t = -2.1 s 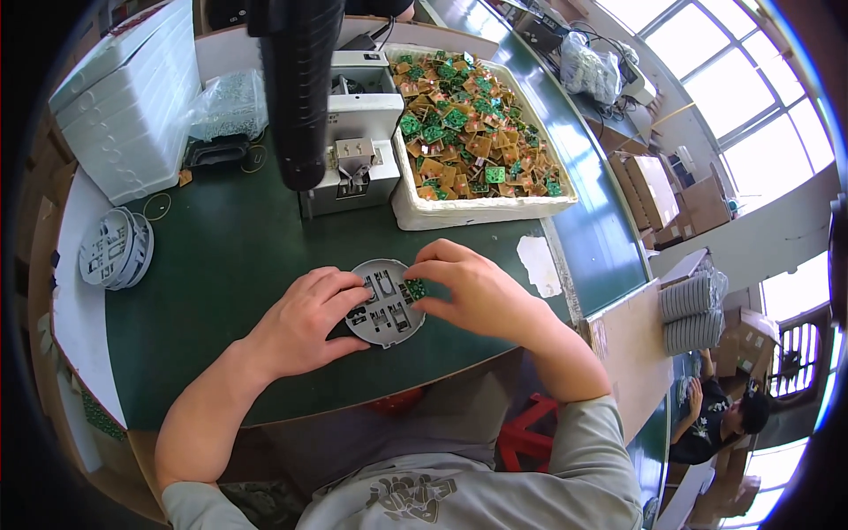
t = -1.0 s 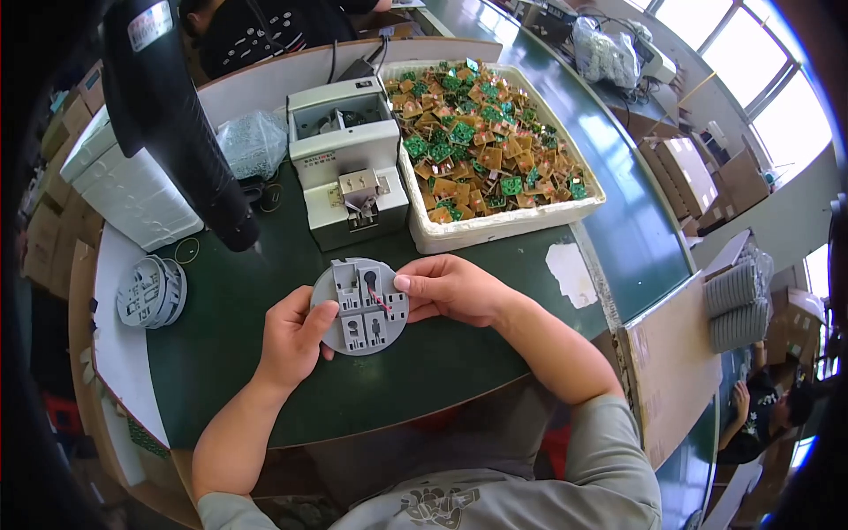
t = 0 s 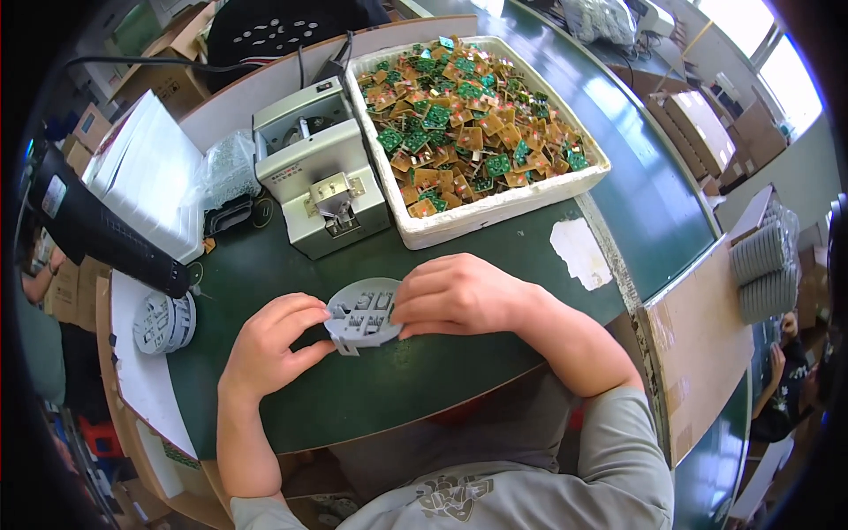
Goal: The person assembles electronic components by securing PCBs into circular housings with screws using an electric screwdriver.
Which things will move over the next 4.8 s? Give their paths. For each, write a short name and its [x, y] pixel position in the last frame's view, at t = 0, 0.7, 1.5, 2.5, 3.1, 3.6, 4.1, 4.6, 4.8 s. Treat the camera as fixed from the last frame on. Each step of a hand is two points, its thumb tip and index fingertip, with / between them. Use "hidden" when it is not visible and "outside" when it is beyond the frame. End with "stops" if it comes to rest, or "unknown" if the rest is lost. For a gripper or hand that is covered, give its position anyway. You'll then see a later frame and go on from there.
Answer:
round gray plastic housing: [366, 314] [373, 314] [375, 313] [373, 315] [373, 314] [374, 305] [555, 260] [549, 278] [549, 278]
round gray plastic housing: [155, 322] [155, 322] [155, 322] [155, 322] [155, 322] [155, 322] [151, 324] [315, 362] [382, 331]
black electric screwdriver: [103, 228] [103, 228] [322, 71] [431, 181] [387, 165] [243, 127] stops
small green circuit board: hidden [396, 316] [396, 316] [396, 316] [396, 316] [408, 299] [497, 286] [574, 272] [574, 272]
left hand: [324, 345]/[321, 321] [377, 379]/[349, 280] [381, 373]/[352, 281] [377, 373]/[358, 298] [375, 364]/[358, 295] [381, 356]/[346, 282] [162, 352]/[155, 341] [285, 395]/[292, 389] [337, 361]/[347, 357]
right hand: [403, 327]/[397, 314] [206, 217]/[216, 134] [308, 104]/[289, 131] [432, 277]/[354, 253] [365, 241]/[332, 250] [412, 281]/[408, 264] [582, 246]/[574, 244] [437, 321]/[424, 302] [401, 298]/[391, 292]

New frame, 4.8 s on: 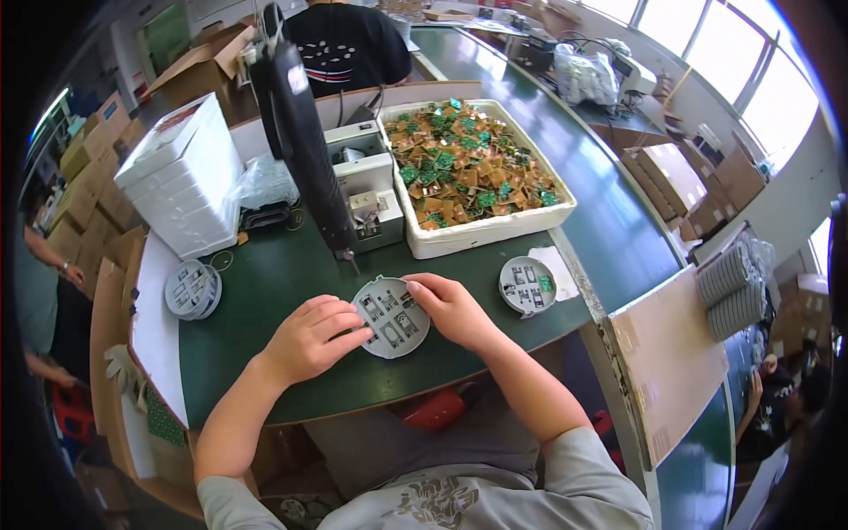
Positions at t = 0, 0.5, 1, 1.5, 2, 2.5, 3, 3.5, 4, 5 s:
round gray plastic housing: [391, 317] [384, 316] [378, 318] [378, 317] [376, 315] [381, 317] [373, 308] [359, 322] [362, 316] [368, 316]
black electric screwdriver: [305, 146] [305, 146] [305, 146] [305, 146] [305, 146] [305, 146] [305, 146] [305, 146] [305, 146] [407, 110]
small green circuit board: hidden hidden hidden [442, 220] [416, 275] [407, 322] hidden hidden hidden [389, 311]
left hand: [351, 336]/[361, 331] [356, 342]/[361, 338] [366, 352]/[368, 346] [368, 350]/[368, 345] [368, 345]/[365, 336] [372, 354]/[370, 338] [350, 324]/[350, 307] [334, 312]/[340, 307] [346, 335]/[339, 304] [369, 370]/[363, 295]
right hand: [408, 290]/[400, 290] [407, 278]/[402, 268] [465, 211]/[472, 212] [443, 225]/[452, 224] [422, 285]/[424, 263] [414, 332]/[407, 311] [407, 309]/[402, 298] [387, 301]/[378, 308] [398, 314]/[388, 305] [363, 118]/[343, 161]

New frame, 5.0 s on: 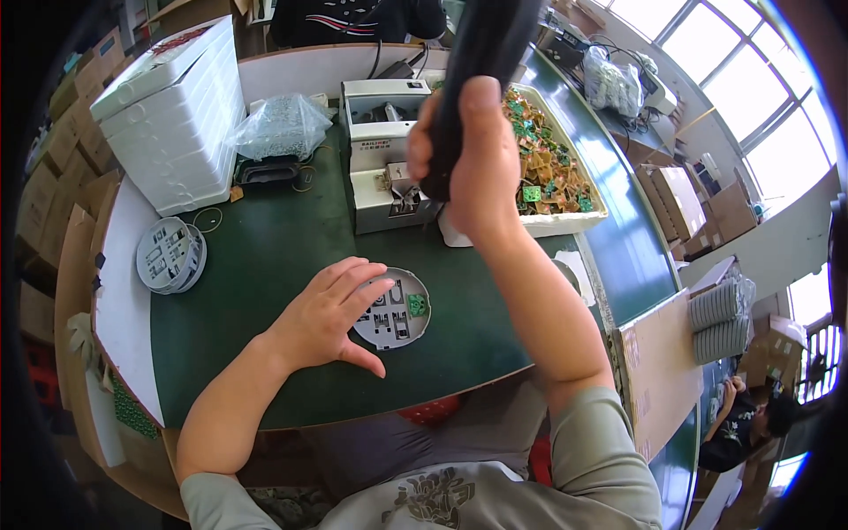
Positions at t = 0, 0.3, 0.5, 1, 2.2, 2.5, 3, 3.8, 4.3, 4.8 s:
round gray plastic housing: [391, 307] [392, 307] [391, 308] [393, 307] [392, 306] [392, 306] [400, 319] [544, 276] [562, 271] [571, 274]
round gray plastic housing: [164, 253] [164, 253] [164, 253] [164, 253] [164, 253] [164, 253] [164, 253] [164, 253] [165, 257] [344, 312]
black electric screwdriver: [474, 79] [462, 77] [453, 83] [497, 188] [474, 231] [470, 232] [397, 60] stops
small green circuit board: [417, 305] [417, 305] [417, 305] [417, 305] [417, 305] [417, 305] [428, 318] hidden hidden [588, 274]
right hand: [460, 76]/[409, 121] [451, 98]/[401, 118] [449, 109]/[399, 134] [499, 248]/[423, 244] [470, 280]/[416, 270] [477, 271]/[416, 266] [445, 299]/[435, 282] [561, 273]/[577, 257] [548, 299]/[571, 264] [477, 313]/[468, 285]

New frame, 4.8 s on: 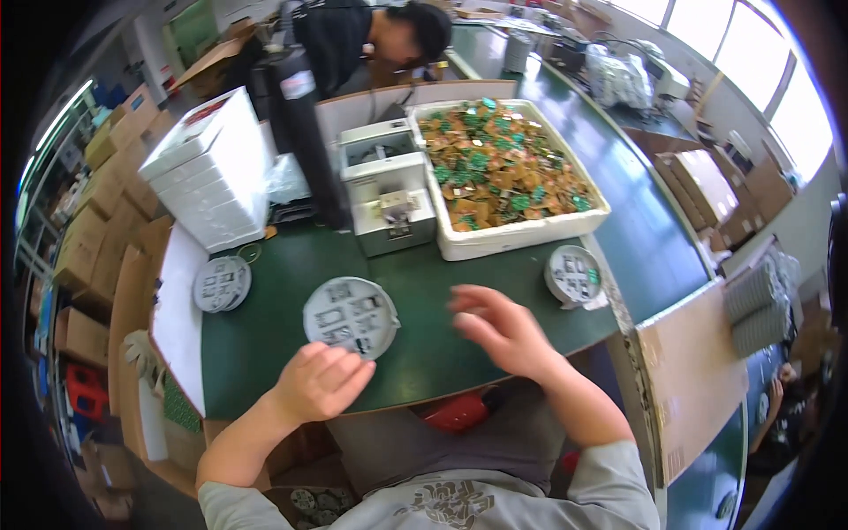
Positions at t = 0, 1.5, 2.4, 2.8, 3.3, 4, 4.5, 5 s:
round gray plastic housing: [350, 319] [388, 327] [383, 326] [381, 327] [382, 327] [380, 330] [384, 313] [384, 312]
small green circuit board: hidden [470, 224] [440, 303] [406, 309] [403, 308] hidden hidden [407, 308]
left hand: [356, 367]/[364, 360] [371, 314]/[378, 302] [374, 316]/[379, 305] [374, 317]/[378, 306] [374, 313]/[379, 307] [368, 306]/[374, 308] [393, 357]/[380, 292] [388, 356]/[379, 290]
right hand: [468, 318]/[461, 294] [473, 225]/[476, 220] [445, 318]/[440, 303] [426, 310]/[415, 301] [424, 309]/[409, 300] [424, 331]/[405, 314] [424, 329]/[413, 308] [424, 306]/[418, 284]

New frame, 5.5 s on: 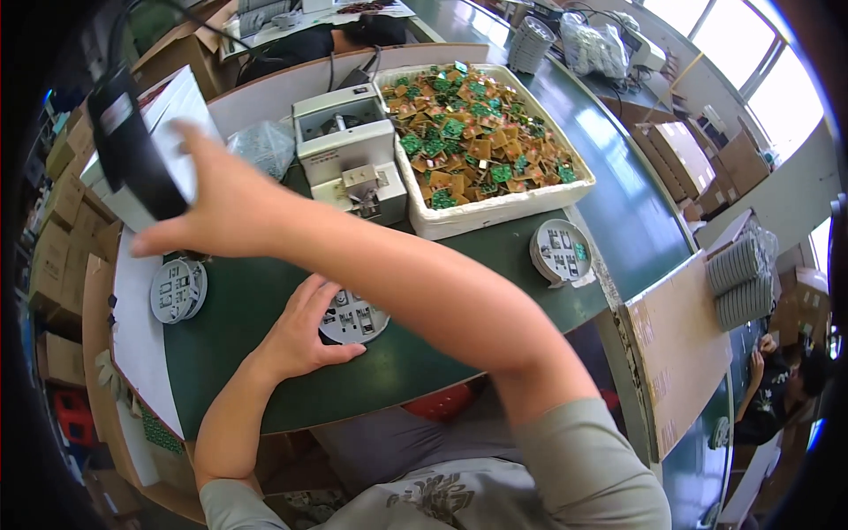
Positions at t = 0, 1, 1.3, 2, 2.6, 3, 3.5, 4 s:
black electric screwdriver: [136, 148] [356, 85] [370, 145] [314, 164] [338, 186] [380, 193] [368, 201] [350, 189]
left hand: [357, 352]/[347, 282] [365, 351]/[350, 283] [363, 339]/[349, 281] [340, 310]/[343, 302] [361, 330]/[353, 296] [375, 356]/[355, 284] [371, 349]/[355, 284] [362, 342]/[359, 284]
right hand: [160, 245]/[187, 145] [348, 103]/[336, 118] [395, 151]/[348, 176] [369, 177]/[304, 195] [378, 220]/[329, 214] [396, 240]/[363, 217] [371, 256]/[353, 233] [343, 235]/[332, 231]

